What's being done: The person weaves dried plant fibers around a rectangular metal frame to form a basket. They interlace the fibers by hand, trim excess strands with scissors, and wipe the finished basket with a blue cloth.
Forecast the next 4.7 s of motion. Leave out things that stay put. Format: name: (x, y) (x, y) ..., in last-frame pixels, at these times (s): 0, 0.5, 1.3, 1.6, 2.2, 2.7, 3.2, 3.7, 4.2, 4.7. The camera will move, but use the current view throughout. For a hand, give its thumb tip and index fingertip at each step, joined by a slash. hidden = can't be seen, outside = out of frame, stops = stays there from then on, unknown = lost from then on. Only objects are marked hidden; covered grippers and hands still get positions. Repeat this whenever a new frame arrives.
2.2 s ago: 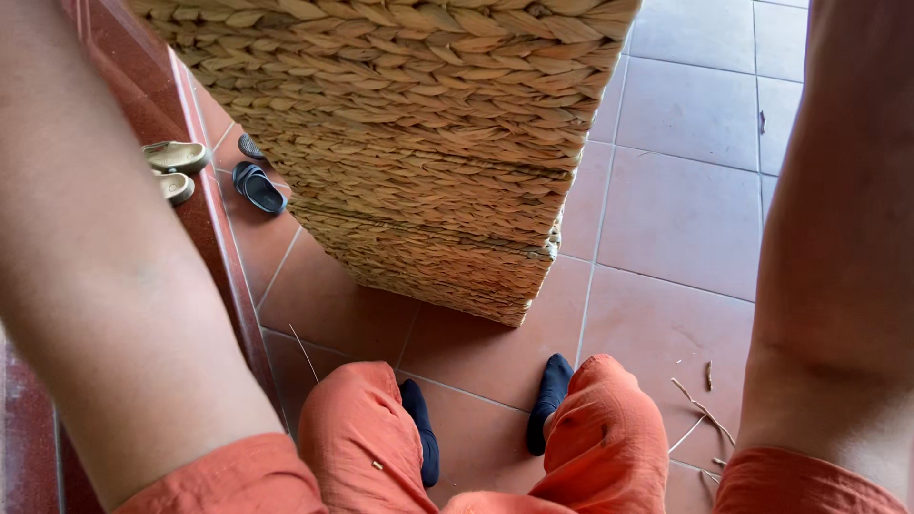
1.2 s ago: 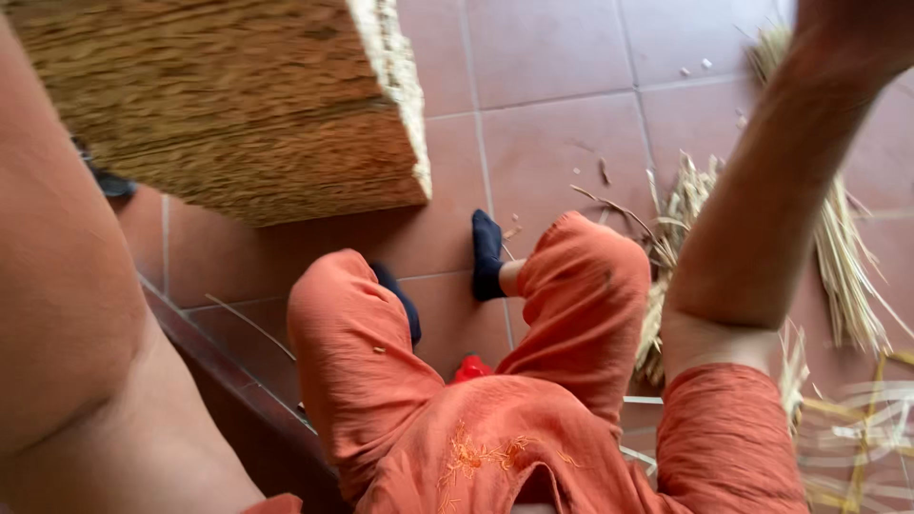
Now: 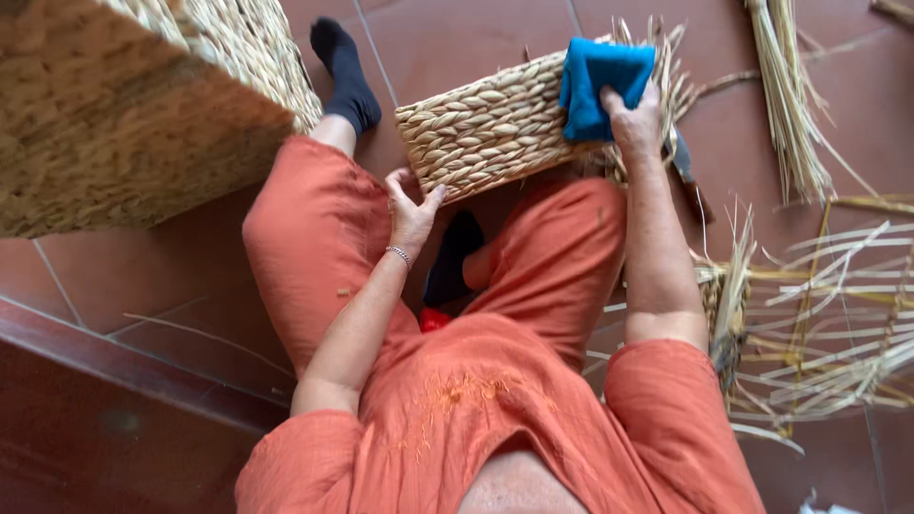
small rectangular woven basket: (507, 126) (518, 109) (506, 127) (510, 122) (516, 117) (499, 123) (490, 116) (496, 116) (524, 127) (522, 131)
blue cloth: (604, 86) (465, 121) (559, 103) (550, 90) (439, 170) (525, 90) (458, 127) (467, 134) (426, 190) (544, 95)
left hand: (440, 182)/(406, 165) (454, 196)/(418, 159) (450, 210)/(415, 172) (451, 206)/(412, 169) (455, 215)/(416, 171) (433, 210)/(397, 162) (406, 170)/(380, 127) (420, 183)/(393, 149) (449, 224)/(419, 176) (455, 224)/(415, 171)
right hand: (604, 79)/(619, 67) (491, 153)/(479, 135) (573, 114)/(612, 72) (514, 137)/(564, 75) (472, 181)/(458, 164) (545, 130)/(538, 98) (475, 154)/(477, 117) (492, 157)/(494, 116) (464, 188)/(453, 164) (560, 130)/(560, 103)

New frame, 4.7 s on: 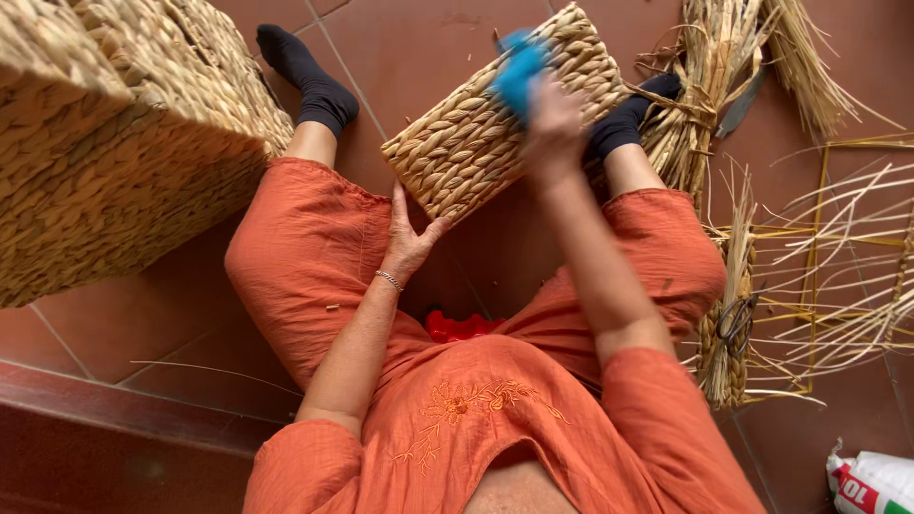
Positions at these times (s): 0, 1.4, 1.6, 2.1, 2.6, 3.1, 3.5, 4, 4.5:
small rectangular woven basket: (503, 114) (476, 144) (474, 139) (468, 142) (487, 141) (493, 135) (502, 129) (511, 143) (510, 147)
blue cloth: (520, 74) (590, 135) (589, 129) (563, 121) (588, 107) (487, 140) (481, 126) (614, 69) (558, 83)
left hand: (447, 219)/(398, 171) (502, 187)/(499, 180) (497, 182)/(489, 179) (450, 233)/(408, 189) (455, 243)/(393, 182) (445, 240)/(389, 186) (452, 222)/(371, 164) (477, 249)/(398, 190) (470, 257)/(403, 204)
right hand: (541, 109)/(537, 81) (580, 128)/(605, 106) (577, 127)/(607, 102) (556, 138)/(576, 106) (587, 121)/(596, 96) (539, 157)/(524, 134) (511, 157)/(505, 126) (607, 89)/(632, 67) (581, 107)/(578, 89)

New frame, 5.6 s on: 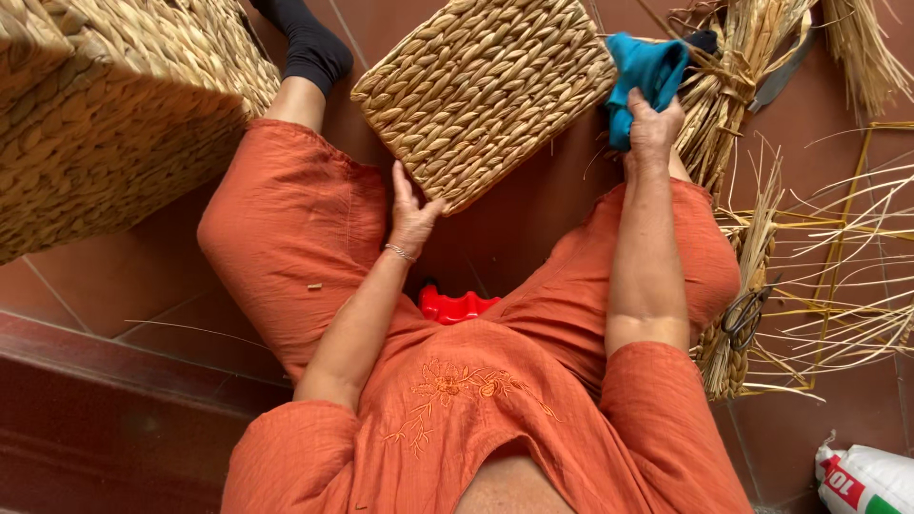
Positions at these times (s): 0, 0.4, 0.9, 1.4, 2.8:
blue cloth: (643, 79) (448, 168) (529, 103) (585, 25) (524, 95)
left hand: (442, 195)/(394, 150) (459, 213)/(395, 157) stops
right hand: (633, 73)/(648, 58) (495, 180)/(476, 158) (550, 146)/(545, 110) (573, 36)/(585, 13) (542, 136)/(542, 99)

